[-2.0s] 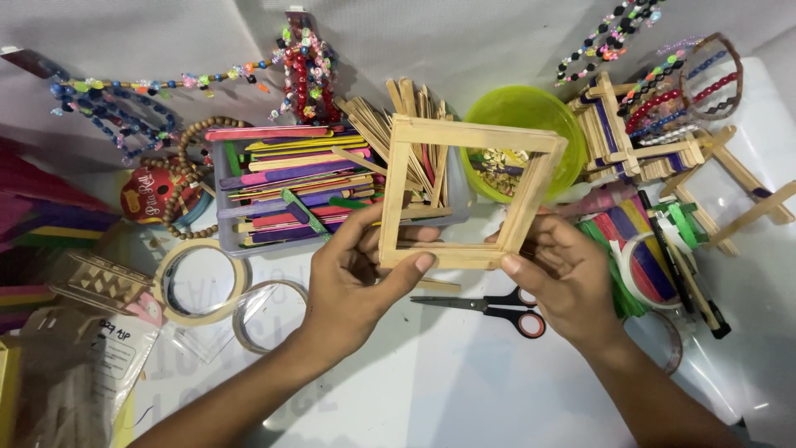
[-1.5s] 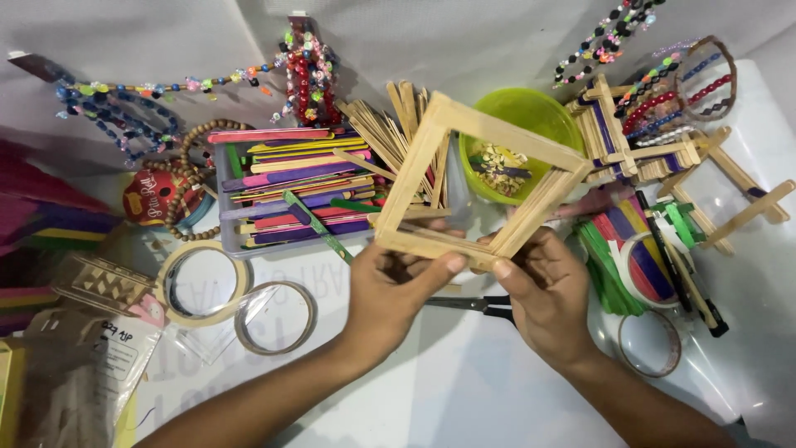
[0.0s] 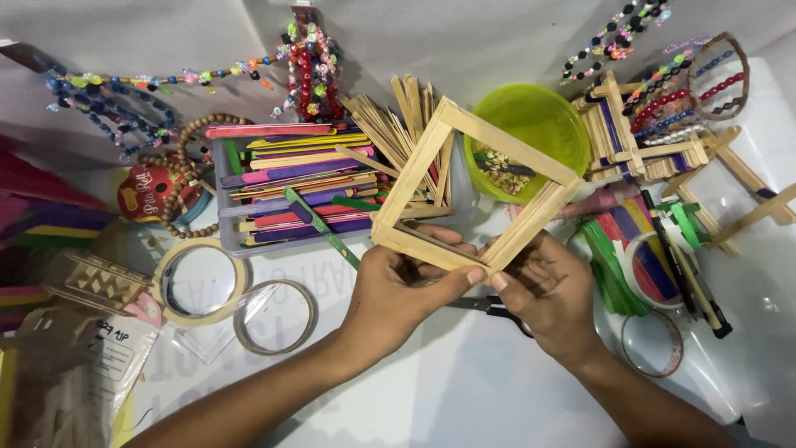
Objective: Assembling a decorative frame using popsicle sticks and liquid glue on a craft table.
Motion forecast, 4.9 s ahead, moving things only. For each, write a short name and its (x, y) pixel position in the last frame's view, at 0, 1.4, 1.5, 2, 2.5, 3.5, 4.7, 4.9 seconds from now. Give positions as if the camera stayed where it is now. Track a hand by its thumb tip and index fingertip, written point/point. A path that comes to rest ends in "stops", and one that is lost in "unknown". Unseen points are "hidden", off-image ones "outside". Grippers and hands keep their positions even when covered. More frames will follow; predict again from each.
square popsicle stick frame: (475, 189) (463, 175) (465, 175) (455, 162) (446, 139) (450, 146) stops
white glue bottle with thin nozzle: (609, 197) (598, 201) (598, 202) (588, 201) (609, 209) (691, 236) (694, 268) (694, 267)
left hand: (478, 271)/(463, 248) (455, 273)/(454, 221) (455, 275)/(455, 223) (455, 270)/(444, 209) (444, 259)/(425, 187) stops
right hand: (494, 276)/(495, 244) (575, 222)/(597, 209) (569, 216)/(593, 214) (580, 220)/(606, 213) (638, 306)/(632, 265) (683, 248)/(666, 219) (672, 283)/(663, 238) (673, 282)/(658, 255)

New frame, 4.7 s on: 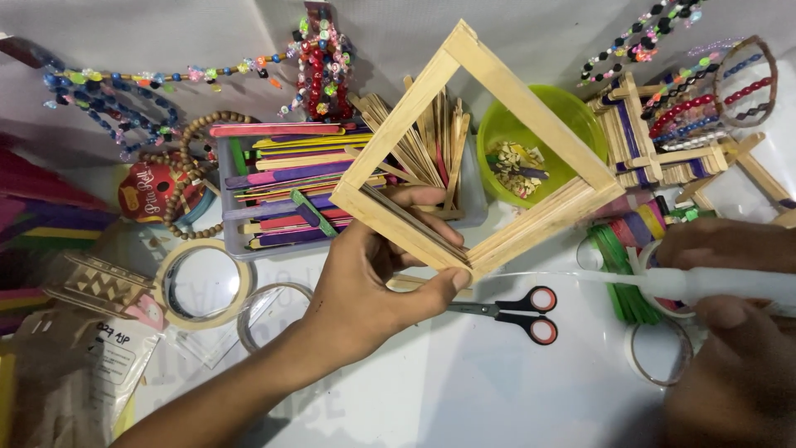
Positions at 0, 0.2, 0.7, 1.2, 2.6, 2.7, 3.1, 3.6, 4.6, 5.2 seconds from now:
square popsicle stick frame: (473, 157) (474, 154) (475, 155) (475, 156) (514, 231) (526, 266) (527, 277) (528, 278) (523, 201) (528, 212)
white glue bottle with thin nozzle: (728, 286) (727, 286) (725, 287) (724, 288) (752, 211) (747, 200) (673, 183) (677, 185) (662, 286) (645, 283)
left hand: (464, 277)/(442, 197) (465, 277)/(444, 197) (465, 277)/(444, 198) (465, 280)/(444, 198) (474, 321)/(474, 248) (473, 340)/(482, 273) (469, 348)/(480, 296) (465, 270)/(466, 229) (430, 239)/(424, 210) (441, 252)/(433, 228)
right hand: (706, 302)/(694, 253) (707, 302)/(687, 271) (700, 309)/(690, 254) (699, 308)/(687, 253) (740, 234)/(726, 201) (720, 226)/(731, 179) (599, 208)/(663, 179) (598, 210)/(666, 176) (638, 302)/(643, 260) (626, 298)/(631, 244)

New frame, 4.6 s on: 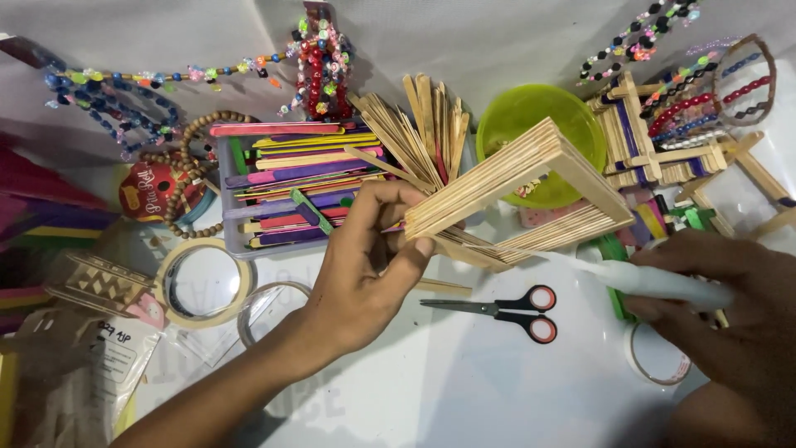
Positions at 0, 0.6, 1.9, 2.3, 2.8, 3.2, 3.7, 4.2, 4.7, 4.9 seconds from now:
square popsicle stick frame: (520, 199) (525, 209) (529, 218) (531, 220) (532, 220) (533, 222) (534, 221) (533, 222) (511, 193) (502, 186)
white glue bottle with thin nozzle: (659, 284) (639, 279) (649, 279) (648, 282) (650, 286) (655, 289) (658, 290) (662, 289) (712, 217) (697, 211)
left hand: (427, 237)/(422, 208) (439, 250)/(431, 226) (440, 251)/(438, 233) (441, 252)/(438, 235) (442, 251)/(439, 234) (443, 253)/(439, 236) (443, 251)/(439, 234) (442, 252)/(440, 234) (420, 221)/(420, 205) (414, 214)/(412, 201)
right hand: (635, 299)/(640, 258) (623, 295)/(628, 242) (618, 292)/(611, 264) (617, 294)/(612, 275) (621, 300)/(619, 255) (621, 297)/(613, 279) (624, 299)/(612, 283) (631, 300)/(614, 269) (683, 247)/(642, 214) (689, 220)/(679, 127)

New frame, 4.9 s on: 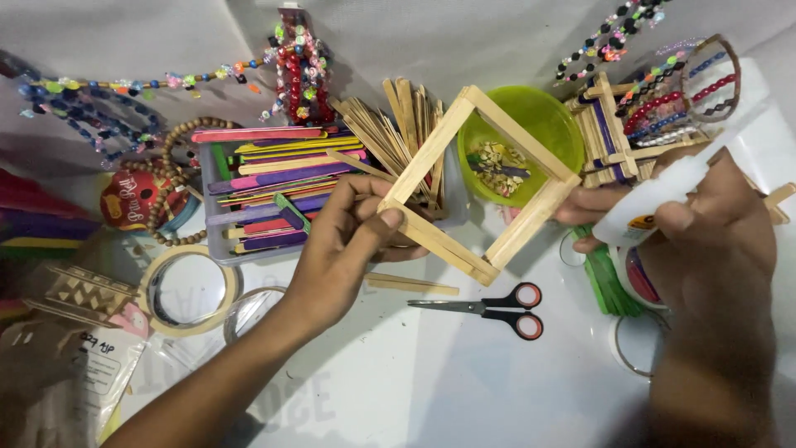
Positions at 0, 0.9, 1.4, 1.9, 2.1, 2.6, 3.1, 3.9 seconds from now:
square popsicle stick frame: (480, 185) (473, 185) (472, 208) (471, 208) (465, 192) (450, 149) (445, 159) (488, 199)
white glue bottle with thin nozzle: (649, 203) (692, 167) (602, 200) (589, 188) (588, 187) (601, 197) stops
left hand: (394, 215)/(393, 202) (377, 210)/(385, 194) (376, 209)/(389, 199) (375, 210)/(387, 202) (363, 204)/(372, 193) (346, 190)/(366, 174) (372, 220)/(367, 195) (442, 263)/(417, 222)
right hand: (656, 214)/(647, 124) (687, 176)/(700, 139) (607, 218)/(613, 187) (569, 207)/(575, 191) (584, 207)/(580, 189) (560, 277)/(563, 271) (433, 281)/(435, 280) (520, 274)/(525, 265)

